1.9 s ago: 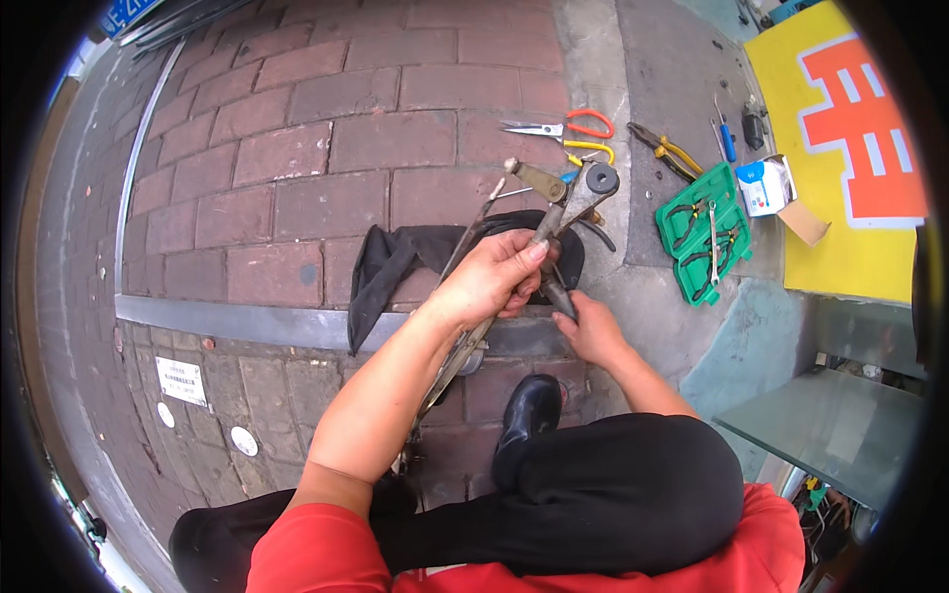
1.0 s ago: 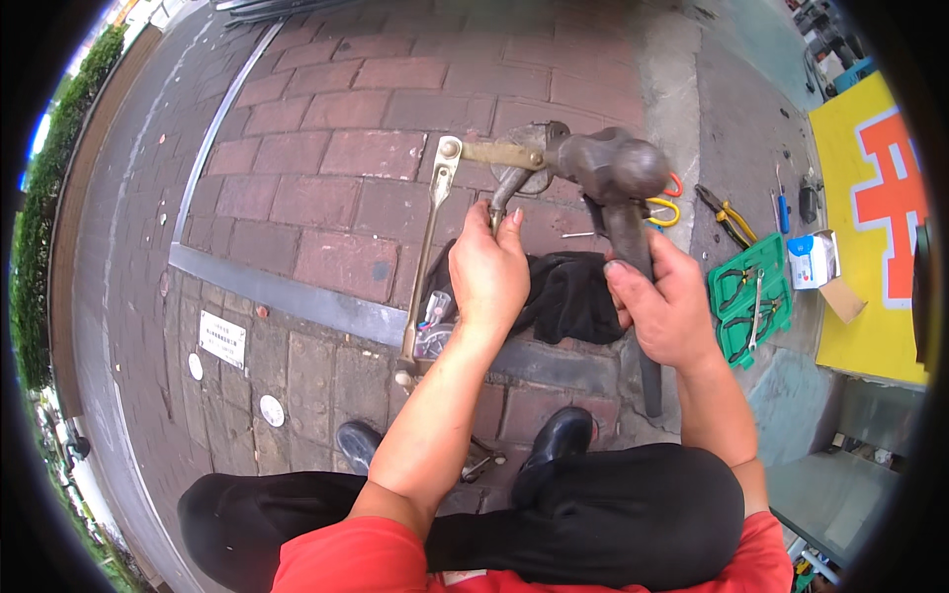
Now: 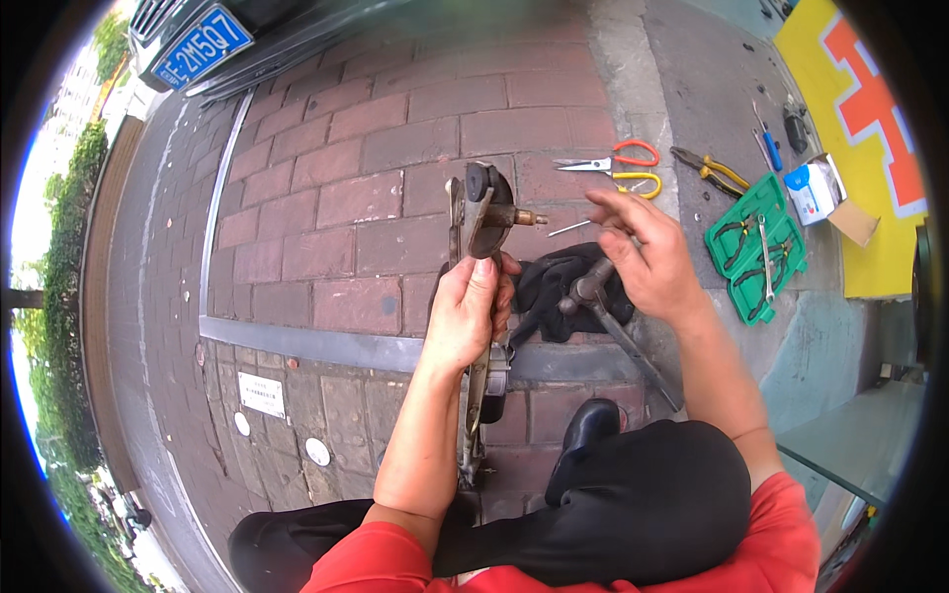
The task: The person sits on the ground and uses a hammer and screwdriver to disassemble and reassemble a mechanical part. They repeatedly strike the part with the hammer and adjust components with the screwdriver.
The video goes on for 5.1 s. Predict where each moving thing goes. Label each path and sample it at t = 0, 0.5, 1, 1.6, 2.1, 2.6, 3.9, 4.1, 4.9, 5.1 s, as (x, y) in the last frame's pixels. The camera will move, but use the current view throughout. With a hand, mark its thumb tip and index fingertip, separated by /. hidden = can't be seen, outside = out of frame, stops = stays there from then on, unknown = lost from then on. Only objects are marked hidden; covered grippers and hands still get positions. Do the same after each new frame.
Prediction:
metal wiper linkage assembly with motor: (477, 363) (512, 375) (530, 379) (525, 377) (503, 364) (496, 346) (465, 332) (467, 331) (475, 330) (510, 338)
left hand: (489, 255)/(514, 269) (544, 286)/(564, 284) (568, 287)/(568, 289) (568, 280)/(510, 206) (536, 269)/(476, 198) (508, 258)/(501, 226) (446, 229)/(473, 200) (451, 227)/(484, 197) (458, 234)/(479, 204) (522, 259)/(522, 225)
right hand: (601, 245)/(599, 209) (542, 168)/(492, 203) (531, 206)/(522, 242) (539, 211)/(520, 213) (529, 183)/(506, 192) (521, 162)/(509, 190) (525, 195)/(519, 189) (527, 199)/(523, 191) (542, 200)/(533, 193) (554, 198)/(535, 191)

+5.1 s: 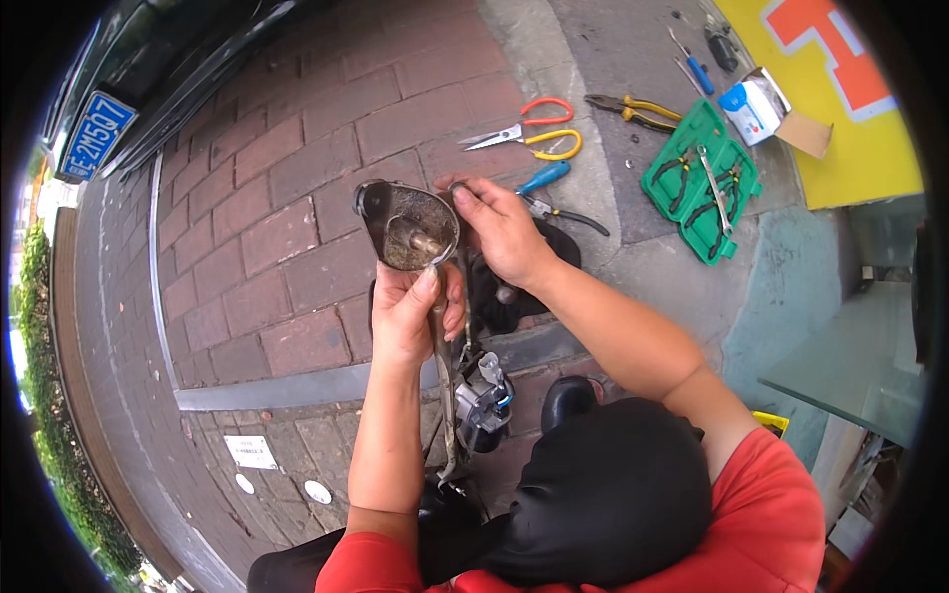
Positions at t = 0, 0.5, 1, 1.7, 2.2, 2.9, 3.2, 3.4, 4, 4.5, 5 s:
small dark O-ring: hidden hidden hidden hidden hidden (639, 116) (453, 220) stops
left hand: (429, 274)/(425, 233) (443, 252)/(393, 213) (428, 248)/(400, 218) (430, 247)/(403, 219) (435, 246)/(391, 211) (432, 245)/(390, 213) (431, 246)/(390, 213) (435, 247)/(391, 214) (445, 248)/(393, 213) (458, 255)/(403, 212) (455, 260)/(401, 214)
right hand: (455, 192)/(434, 189) (669, 132)/(670, 127) (642, 144)/(636, 130) (644, 145)/(643, 137) (648, 136)/(646, 132) (639, 115)/(637, 102) (458, 218)/(451, 206) (450, 214)/(441, 204) (455, 224)/(444, 200) (443, 231)/(450, 202) (450, 229)/(453, 205)

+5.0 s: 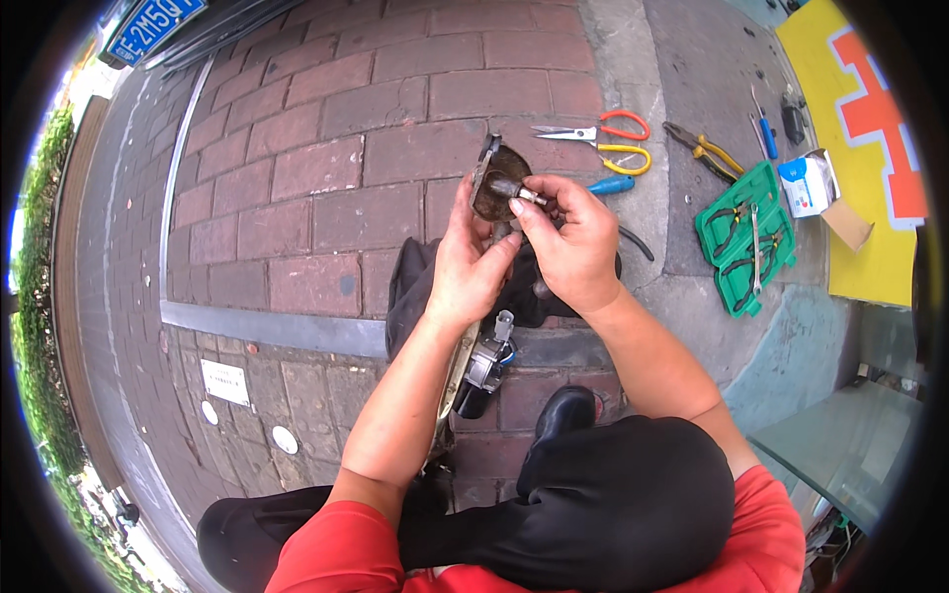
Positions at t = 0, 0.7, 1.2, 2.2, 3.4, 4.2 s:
metal wiper linkage assembly with motor: (470, 338) (466, 331) (468, 333) (408, 304) (432, 338) (471, 372)
ball-peen hammer: hidden hidden hidden (608, 280) (591, 274) (564, 338)
left hand: (512, 239)/(466, 178) (502, 231)/(461, 174) (509, 235)/(461, 177) (468, 208)/(452, 203) (432, 228)/(427, 233) (496, 247)/(436, 180)
right hand: (520, 206)/(529, 184) (498, 219)/(509, 182) (510, 208)/(518, 185) (599, 304)/(625, 247) (597, 309)/(618, 238) (508, 225)/(518, 194)

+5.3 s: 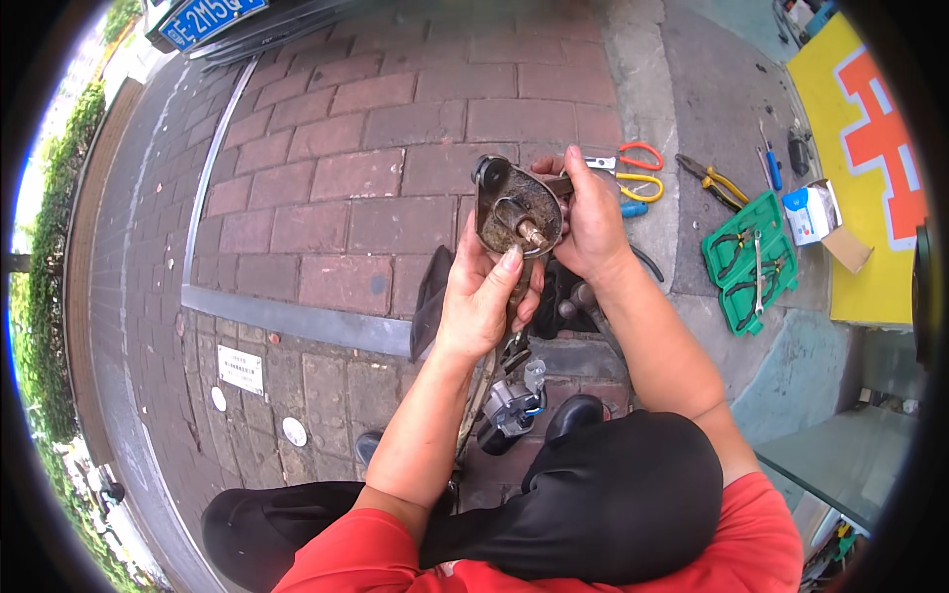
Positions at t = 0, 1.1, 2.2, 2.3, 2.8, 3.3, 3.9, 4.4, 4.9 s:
metal wiper linkage assembly with motor: (506, 341) (501, 349) (517, 323) (515, 322) (503, 315) (507, 330) (504, 343) stops
small metal washer: hidden hidden hidden hidden hidden (614, 212) (578, 225) (568, 221) (560, 220)
left hand: (519, 247)/(511, 206) (530, 242)/(516, 206) (546, 235)/(529, 199) (544, 232)/(529, 199) (526, 222)/(521, 205) (542, 231)/(517, 195) (546, 237)/(516, 192) (551, 242)/(525, 195) (547, 239)/(543, 204)
right hand: (579, 151)/(537, 171) (562, 168)/(517, 183) (710, 212)/(713, 205) (711, 212)/(714, 205) (710, 200)/(714, 199) (625, 208)/(613, 209) (580, 236)/(586, 224) (573, 235)/(584, 217) (563, 234)/(574, 216)

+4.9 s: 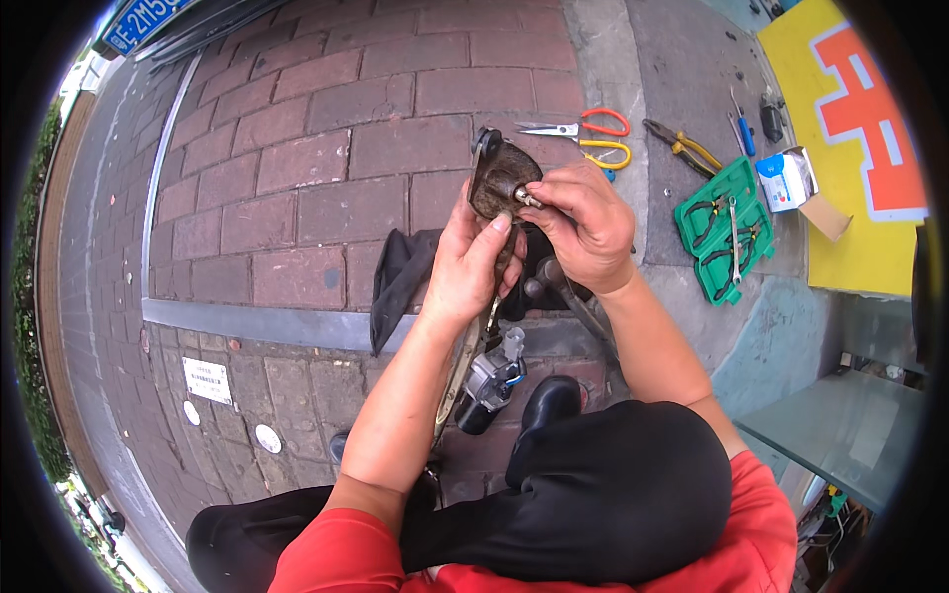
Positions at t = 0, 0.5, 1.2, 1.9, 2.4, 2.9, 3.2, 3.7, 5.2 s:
metal wiper linkage assembly with motor: (476, 335) (467, 333) (465, 348) (474, 355) (477, 338) (512, 320) (505, 322) (492, 328) (403, 345)
ball-peen hammer: (578, 307) (578, 307) (578, 307) (578, 307) (578, 307) (578, 307) (578, 307) (579, 298) (593, 273)
small metal washer: (520, 194) (505, 191) (500, 198) (516, 204) (540, 205) hidden hidden hidden hidden
left hand: (507, 217)/(501, 177) (489, 208)/(484, 183) (507, 211)/(472, 185) (516, 220)/(479, 188) (525, 237)/(490, 178) (584, 259)/(561, 220) (577, 261)/(551, 184) (538, 237)/(563, 230) (393, 244)/(406, 237)
right hand: (524, 210)/(536, 189) (515, 214)/(517, 185) (519, 203)/(508, 185) (532, 200)/(520, 191) (569, 200)/(550, 191) (644, 214)/(610, 194) (635, 205)/(602, 194) (574, 324)/(589, 291) (601, 293)/(615, 251)

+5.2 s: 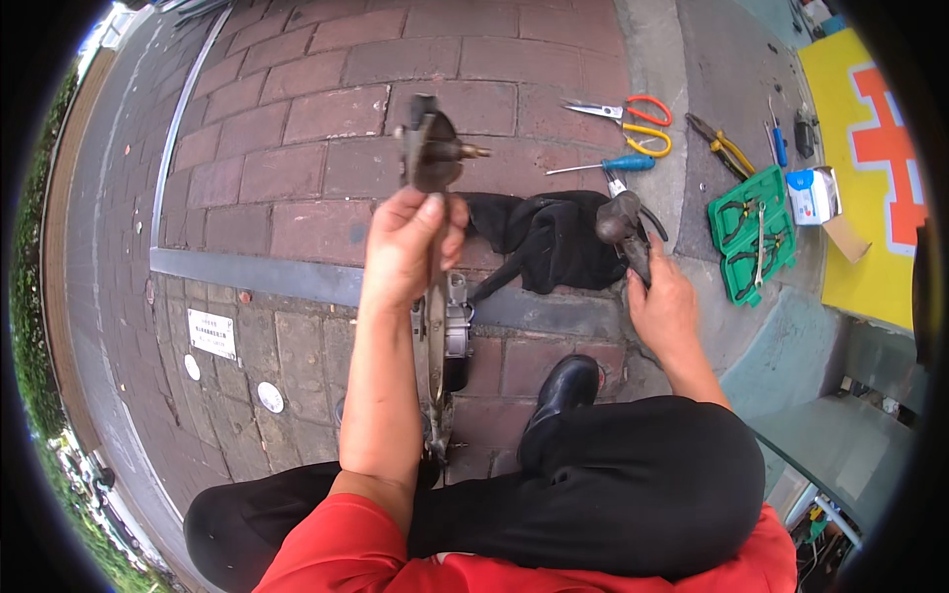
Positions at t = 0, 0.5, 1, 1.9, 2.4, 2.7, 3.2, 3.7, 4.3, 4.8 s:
metal wiper linkage assembly with motor: (436, 304) (370, 311) (382, 283) (487, 299) (496, 309) (491, 310) (496, 313) (491, 313) (496, 314) (504, 317)
ball-peen hammer: (635, 252) (587, 262) (587, 262) (587, 262) hidden hidden hidden hidden hidden hidden
small metal washer: hidden hidden hidden (552, 171) (558, 182) (551, 179) (556, 182) (541, 179) stops
left hand: (437, 197)/(450, 193) (291, 178)/(300, 187) (292, 187)/(348, 181) (499, 163)/(500, 165) (525, 174)/(510, 168) (533, 180)/(506, 168) (531, 181)/(512, 170) (522, 176)/(505, 171) (523, 169)/(499, 168) (497, 161)/(518, 177)
right hand: (633, 276)/(651, 236) (586, 239)/(590, 222) (443, 194)/(445, 188) (564, 177)/(560, 160) (568, 187)/(565, 171) (562, 193)/(567, 175) (556, 191)/(566, 177) (542, 190)/(555, 170) (535, 201)/(538, 177) (540, 201)/(550, 177)

